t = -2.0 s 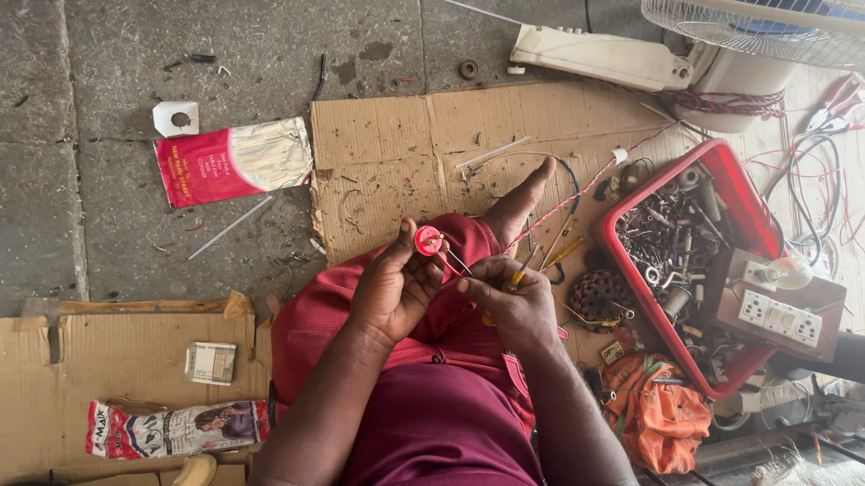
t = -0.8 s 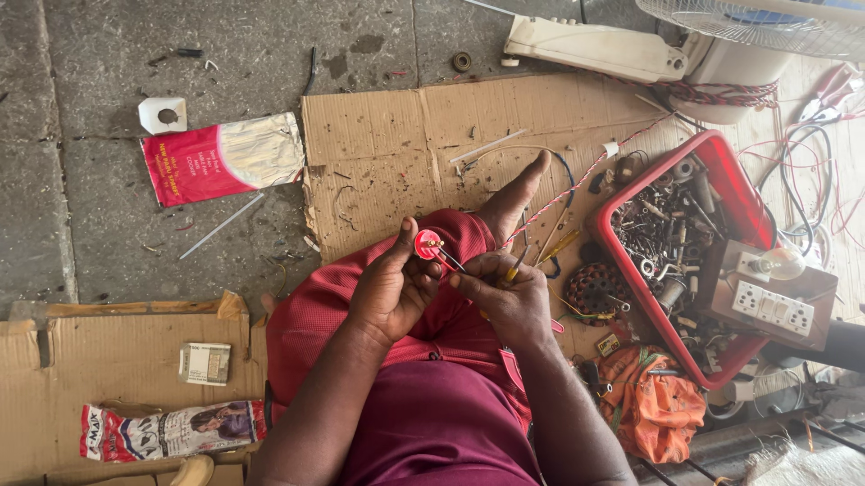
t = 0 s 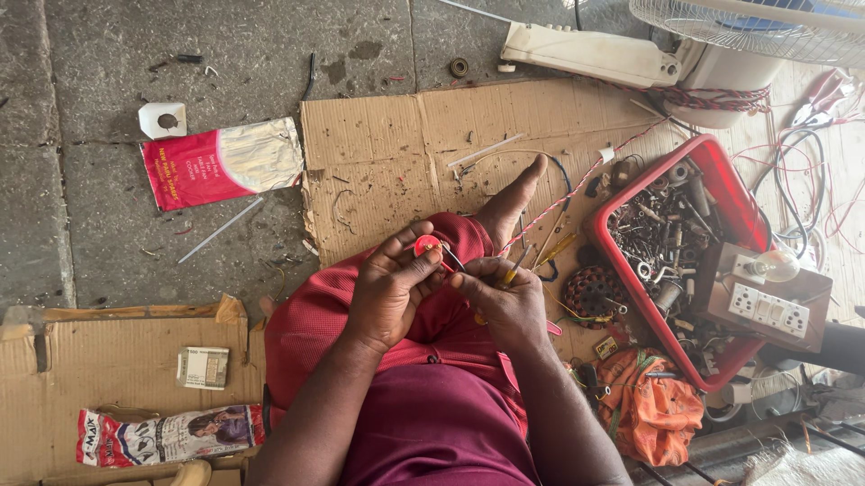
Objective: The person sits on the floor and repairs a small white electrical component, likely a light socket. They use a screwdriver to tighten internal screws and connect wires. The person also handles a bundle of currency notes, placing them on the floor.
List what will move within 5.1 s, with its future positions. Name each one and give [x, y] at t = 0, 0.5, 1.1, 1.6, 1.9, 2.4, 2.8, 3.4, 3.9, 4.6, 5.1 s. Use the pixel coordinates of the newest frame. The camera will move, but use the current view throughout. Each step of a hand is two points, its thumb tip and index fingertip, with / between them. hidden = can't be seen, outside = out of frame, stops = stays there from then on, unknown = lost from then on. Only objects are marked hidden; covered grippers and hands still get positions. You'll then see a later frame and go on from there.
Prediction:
red and white socket body: [427, 247] [415, 240] [428, 242] [428, 241] [429, 243] [431, 243] [432, 246] [425, 248] [389, 273] [391, 279] [392, 281]
yellow-handled screwdriver: [511, 274] [507, 285] [515, 280] [510, 282] [511, 278] [511, 279] [502, 284] [493, 282] [431, 297] [434, 298] [427, 301]
twisted red and black cord: [551, 205] [547, 206] [554, 204] [550, 202] [551, 205] [552, 211] [552, 216] [547, 206] [501, 233] stops
left hand: [429, 252]/[428, 228] [424, 249]/[418, 220] [438, 256]/[427, 220] [435, 255]/[425, 220] [435, 256]/[426, 220] [437, 256]/[428, 221] [438, 257]/[430, 224] [434, 258]/[425, 231] [398, 280]/[392, 256] [398, 286]/[397, 264] [400, 289]/[398, 268]
right hand: [460, 279]/[463, 275] [465, 280]/[460, 265] [466, 276]/[466, 265] [464, 278]/[467, 274] [464, 279]/[467, 279] [463, 275]/[466, 276] [456, 278]/[460, 275] [454, 283]/[462, 266] [437, 309]/[437, 295] [437, 310]/[436, 295] [432, 302]/[432, 303]

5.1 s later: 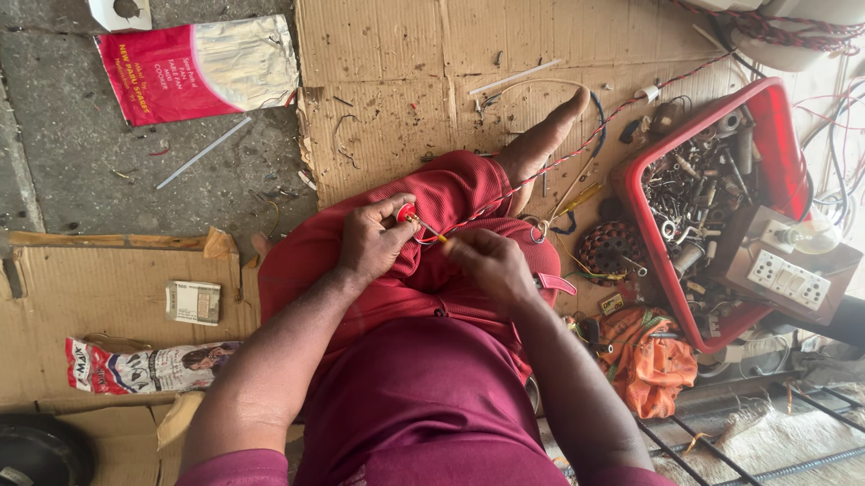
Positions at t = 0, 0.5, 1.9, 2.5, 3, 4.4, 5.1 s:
right hand: [452, 245]/[450, 243] [453, 246]/[451, 240] [449, 240]/[448, 241] [457, 255]/[459, 237] [421, 244]/[431, 232] [448, 256]/[449, 235] [442, 251]/[441, 242]

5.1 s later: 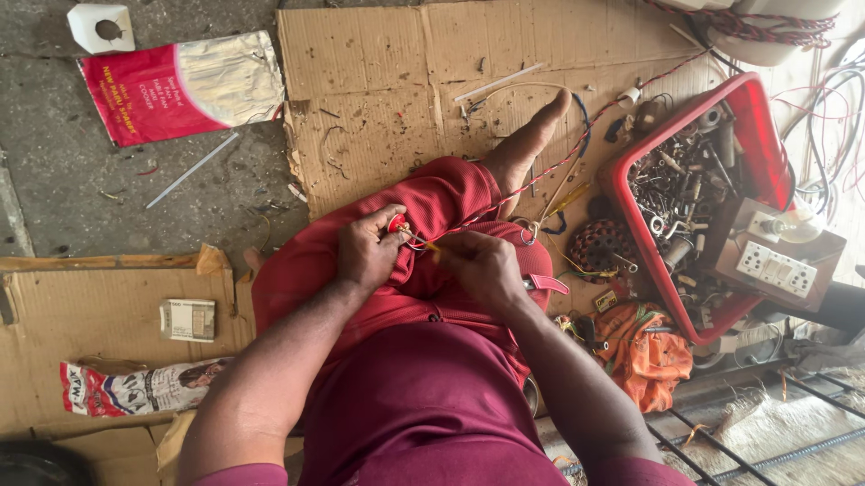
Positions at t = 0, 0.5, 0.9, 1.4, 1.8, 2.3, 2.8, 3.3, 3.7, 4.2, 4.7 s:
red and white socket body: [397, 224] [397, 225] [398, 223] [398, 224] [397, 223] [397, 223] [398, 226] [388, 214] [428, 244] hidden hidden
white socket cap: [631, 94] [631, 94] [631, 94] [631, 94] [631, 94] [631, 94] [631, 94] [631, 94] [631, 94] [630, 120] [489, 170]
yellow-handled screwdriver: [434, 248] [431, 249] [437, 249] [432, 248] [440, 254] [431, 246] [433, 248] [447, 281] [497, 262] stops
twisted red and black cord: [530, 185] [527, 183] [527, 183] [523, 189] [528, 189] [529, 188] [527, 188] [540, 178] [597, 148] [603, 180] [633, 121]
left hand: [403, 231]/[404, 207] [403, 232]/[405, 208] [404, 231]/[405, 207] [404, 232]/[406, 207] [405, 230]/[403, 206] [404, 231]/[403, 206] [403, 232]/[405, 208] [405, 226]/[394, 205] [441, 257]/[429, 238] [642, 92]/[612, 117] [429, 250]/[427, 237]
right hand: [437, 255]/[436, 246] [436, 255]/[435, 246] [436, 257]/[437, 248] [436, 257]/[438, 244] [442, 242]/[440, 255] [436, 252]/[439, 241] [439, 250]/[439, 248] [462, 294]/[459, 281] [653, 145]/[646, 141] [693, 83]/[694, 77] [573, 157]/[558, 143]

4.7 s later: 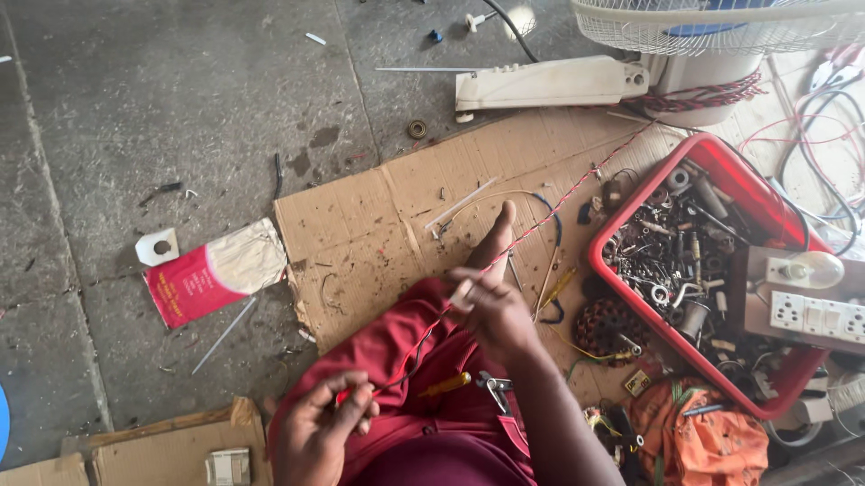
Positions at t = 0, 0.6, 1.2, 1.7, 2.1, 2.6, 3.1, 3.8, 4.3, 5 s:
red and white socket body: hidden hidden [401, 466] [461, 472] [538, 483] outside hidden hidden hidden [508, 326]
white socket cap: [462, 293] [463, 316] [465, 366] [455, 377] [483, 381] hidden hidden hidden [619, 162] [619, 162]
twisted red and black cord: [511, 248] [520, 281] [501, 318] [554, 305] [574, 297] [586, 302] [590, 279] [548, 281] [552, 301] [558, 268]
left hand: [360, 394]/[363, 381] [415, 445]/[424, 455] [400, 438]/[420, 433] [448, 419]/[447, 399] [522, 459]/[533, 394] [531, 440]/[549, 435] [529, 339]/[542, 333] [535, 331]/[523, 322] [521, 340]/[521, 332] [499, 322]/[493, 322]
right hand: [466, 289]/[455, 278] [447, 350]/[444, 333] [451, 397]/[438, 361] [470, 416]/[462, 382] [513, 401]/[503, 402] [571, 463]/[557, 444] [659, 471]/[637, 437] [586, 338]/[574, 331] [530, 341]/[519, 336] [525, 324]/[518, 311]

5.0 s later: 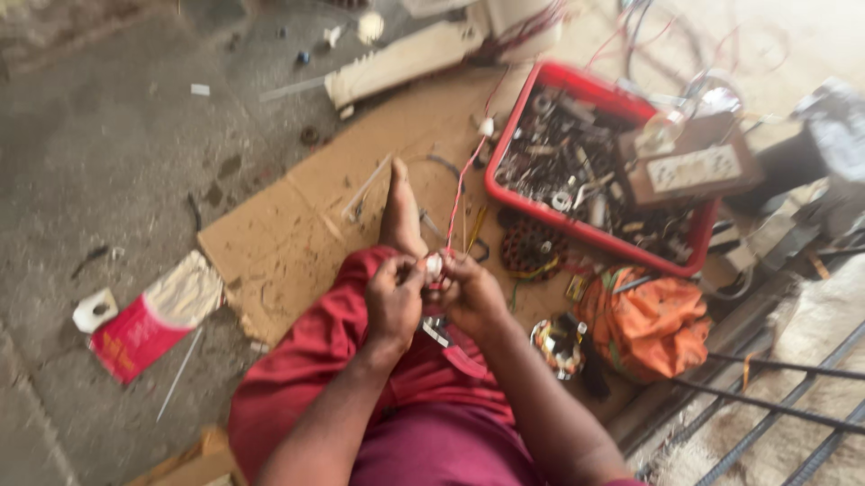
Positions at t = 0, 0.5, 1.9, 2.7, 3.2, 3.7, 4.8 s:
red and white socket body: [432, 266] [433, 278] [411, 337] hidden hidden hidden hidden
twisted red and black cord: [457, 200] [467, 189] [460, 205] [463, 234] [466, 226] [450, 223] [443, 219]
left hand: [422, 264]/[418, 266] [415, 254]/[425, 265] [407, 311]/[415, 315] [426, 297]/[433, 290] [424, 321]/[436, 334] [401, 318]/[410, 315] [413, 329]/[425, 348]
right hand: [446, 259]/[439, 252] [441, 259]/[436, 248] [433, 271]/[425, 272] [442, 287]/[438, 287] [451, 268]/[449, 269] [443, 271]/[430, 275] [432, 262]/[430, 268]

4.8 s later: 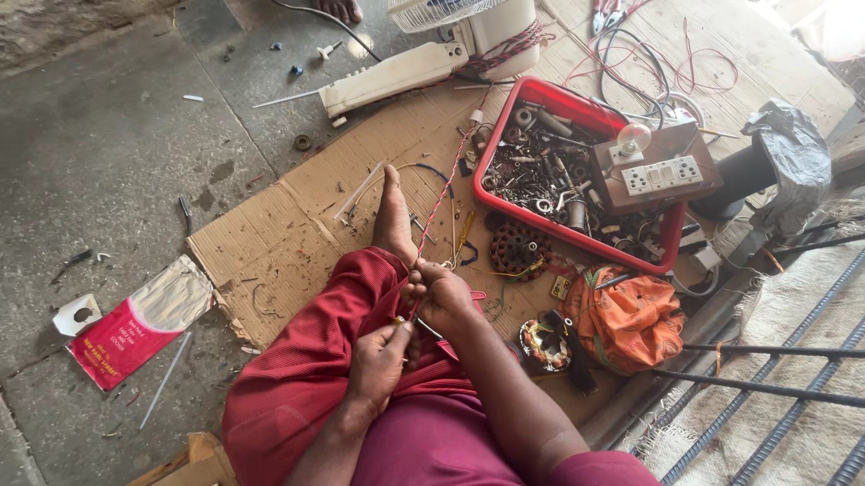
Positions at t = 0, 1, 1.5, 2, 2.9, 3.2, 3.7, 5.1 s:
red and white socket body: hidden hidden hidden hidden [312, 333] [306, 345] [311, 345] [336, 331]
white socket cap: [477, 116] hidden hidden hidden [358, 271] [333, 329] [339, 334] [353, 324]
twisted red and black cord: [432, 216] [424, 176] [435, 201] [451, 225] [386, 207] [378, 234] [381, 236] [413, 223]
left hand: [406, 320]/[417, 337] [397, 291]/[397, 321] [360, 332]/[361, 335] [403, 178]/[417, 193] [324, 337]/[309, 319] [317, 353]/[300, 333] [323, 352]/[304, 332] [345, 340]/[332, 322]
right hand: [422, 258]/[420, 263] [407, 230]/[401, 235] [478, 162]/[474, 160] [474, 108]/[484, 99] [374, 260]/[361, 253] [348, 323]/[334, 311] [350, 332]/[339, 320] [359, 311]/[365, 322]

